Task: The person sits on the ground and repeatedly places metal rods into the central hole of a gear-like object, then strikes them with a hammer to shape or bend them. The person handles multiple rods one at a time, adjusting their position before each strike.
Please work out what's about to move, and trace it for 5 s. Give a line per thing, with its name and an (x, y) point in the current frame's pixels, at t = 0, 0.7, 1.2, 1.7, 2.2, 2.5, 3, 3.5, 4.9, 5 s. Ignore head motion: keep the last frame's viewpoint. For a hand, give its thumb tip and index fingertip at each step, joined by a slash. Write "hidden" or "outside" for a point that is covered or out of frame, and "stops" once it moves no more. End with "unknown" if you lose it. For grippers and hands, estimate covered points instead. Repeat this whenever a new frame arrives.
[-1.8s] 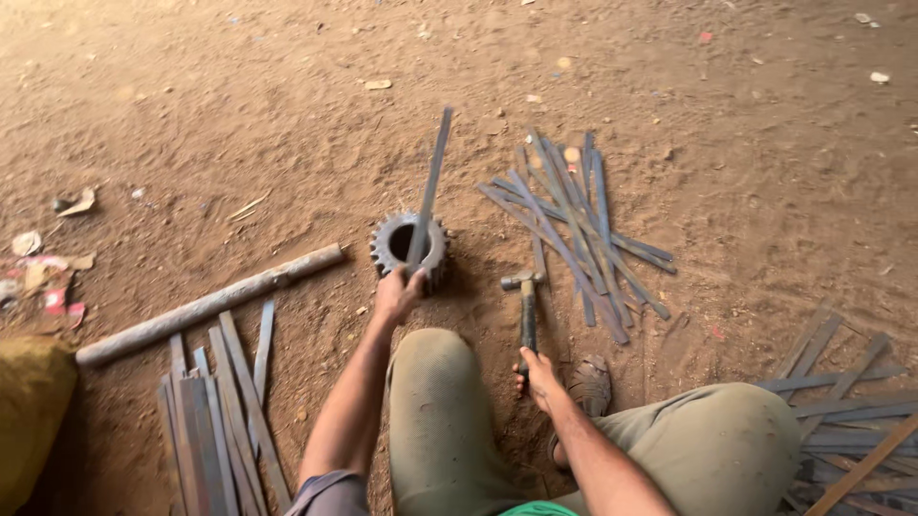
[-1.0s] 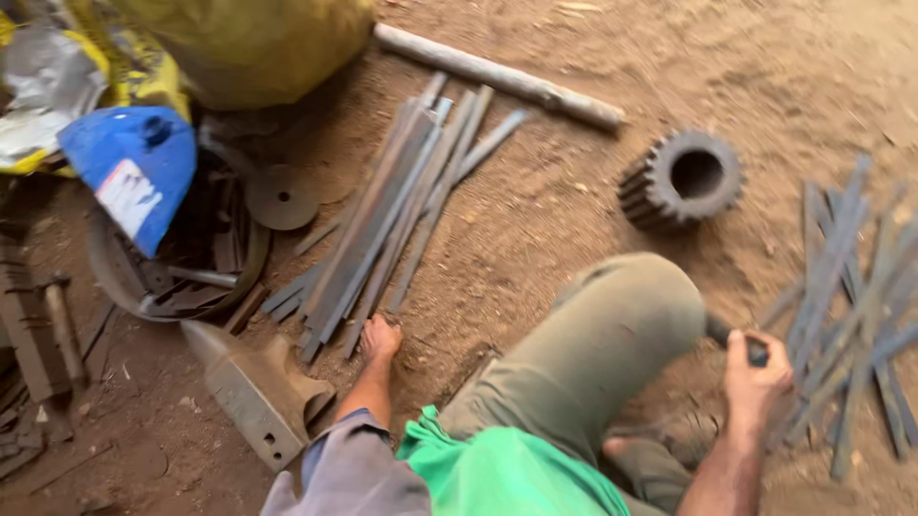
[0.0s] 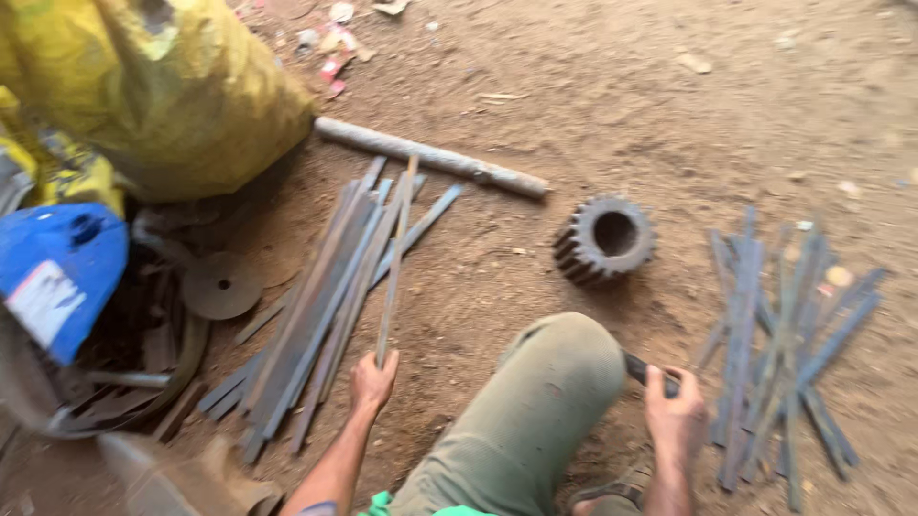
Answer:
ball-peen hammer: (640, 370) (644, 388) (629, 413) (592, 406) (695, 337) (717, 357) (647, 386) (644, 395) (643, 379) (646, 367)
flat metal strip: (396, 265) (600, 230) (649, 199) (655, 191) (624, 213) (651, 200) (615, 210) (641, 241) (617, 226) (606, 242)
left hand: (393, 352)/(383, 361) (542, 292)/(529, 303) (649, 215)/(668, 232) (657, 198)/(673, 210) (581, 285)/(569, 283) (583, 288)/(572, 288) (557, 287)/(555, 286) (545, 233)/(552, 210) (572, 291)/(564, 314) (547, 314)/(532, 332)
right hand: (652, 368)/(669, 368) (635, 383)/(644, 379) (619, 423)/(637, 418) (574, 416)/(592, 428) (642, 376)/(639, 378) (650, 350)/(660, 342) (614, 408)/(620, 424) (603, 404)/(606, 419) (603, 409)/(615, 422) (609, 402)/(622, 411)

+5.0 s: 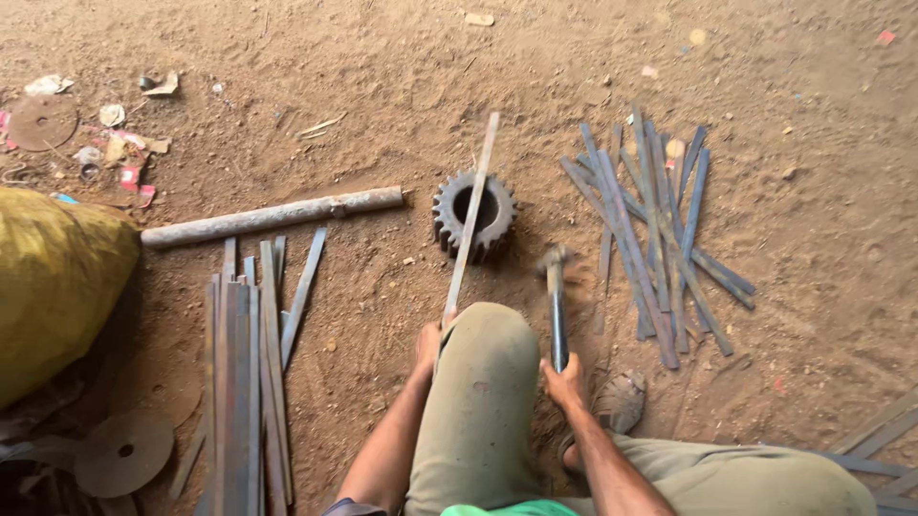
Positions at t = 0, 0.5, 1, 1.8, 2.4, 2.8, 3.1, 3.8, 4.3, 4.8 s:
ball-peen hammer: (556, 310) (617, 368) (681, 213) (554, 310) (534, 298) (537, 310) (539, 308) (509, 247) (624, 200) (566, 264)
flat metal strip: (472, 218) (473, 233) (469, 237) (462, 230) (528, 150) (497, 167) (488, 171) (483, 178) (478, 202) (468, 218)
left hand: (453, 311)/(451, 332) (461, 354)/(467, 367) (442, 379)/(448, 390) (427, 345)/(419, 347) (519, 172)/(535, 173) (487, 211)/(495, 215) (449, 262)/(443, 268) (444, 279)/(447, 288) (445, 307)/(441, 323) (432, 324)/(427, 326)
right hand: (543, 358)/(557, 358) (538, 328)/(546, 327) (574, 291)/(592, 280) (536, 370)/(557, 354) (534, 359)/(550, 352) (529, 365)/(548, 341) (537, 346)/(549, 357) (507, 305)/(513, 310) (562, 288)/(547, 274) (548, 320)/(546, 329)

